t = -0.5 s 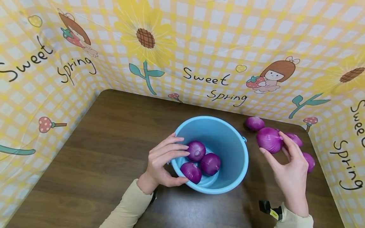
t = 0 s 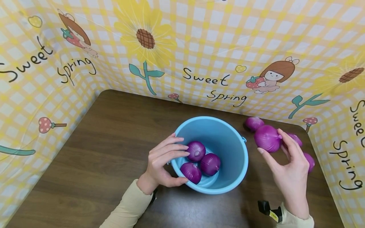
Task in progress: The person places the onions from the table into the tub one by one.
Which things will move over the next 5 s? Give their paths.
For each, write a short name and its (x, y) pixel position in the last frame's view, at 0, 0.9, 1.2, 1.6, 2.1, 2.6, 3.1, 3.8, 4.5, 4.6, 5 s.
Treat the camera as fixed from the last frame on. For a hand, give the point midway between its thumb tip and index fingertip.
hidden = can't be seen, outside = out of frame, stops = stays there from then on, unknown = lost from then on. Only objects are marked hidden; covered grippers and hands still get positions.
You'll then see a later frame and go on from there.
purple onion: (267, 139) (264, 138) (260, 140) (254, 143) (249, 145) (245, 148) (240, 151) (232, 158) (211, 175) stops
right hand: (261, 140) (257, 141) (253, 143) (248, 145) (243, 147) (239, 149) (235, 153) (226, 159) (227, 158) (228, 156) (233, 153)

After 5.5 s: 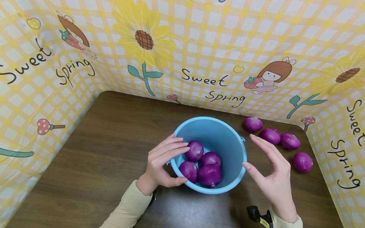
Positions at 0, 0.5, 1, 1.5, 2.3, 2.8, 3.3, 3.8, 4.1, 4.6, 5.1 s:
right hand: (240, 149) (248, 145) (260, 141) (272, 139) (293, 138) (300, 143) (298, 149) (295, 152) stops

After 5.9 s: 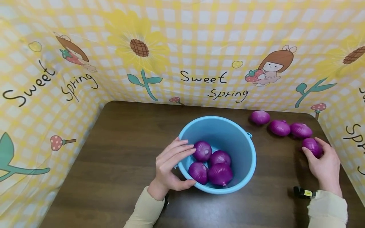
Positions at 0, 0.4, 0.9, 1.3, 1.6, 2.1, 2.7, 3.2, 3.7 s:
purple onion: (311, 148) (308, 144) (305, 142) (305, 140) (303, 137) (297, 131) (291, 130) (286, 130) (283, 129)
right hand: (302, 142) (299, 139) (297, 136) (295, 135) (292, 132) (286, 128) (280, 127) (276, 127) (273, 128)

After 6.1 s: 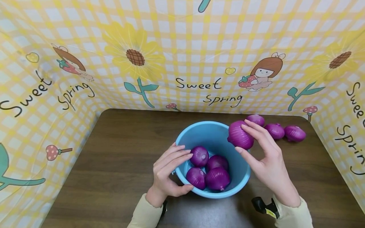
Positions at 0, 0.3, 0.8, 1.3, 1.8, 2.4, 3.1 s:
purple onion: (241, 136) (235, 137) (229, 142) (204, 161) stops
right hand: (232, 137) (227, 141) (220, 144) (217, 147) (220, 145) (228, 142) (248, 134)

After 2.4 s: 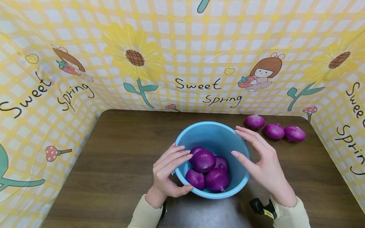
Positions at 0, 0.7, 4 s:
right hand: (227, 142) (247, 134) (295, 128)

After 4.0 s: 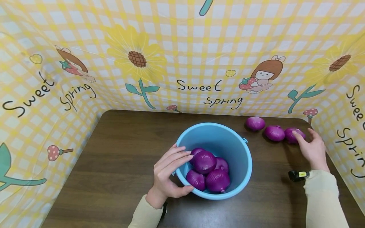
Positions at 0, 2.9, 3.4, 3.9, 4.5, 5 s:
purple onion: (294, 136) (295, 127) (294, 124) (292, 120) (289, 116) (285, 114)
right hand: (295, 130) (292, 125) (291, 121) (289, 117) (285, 114) (282, 112)

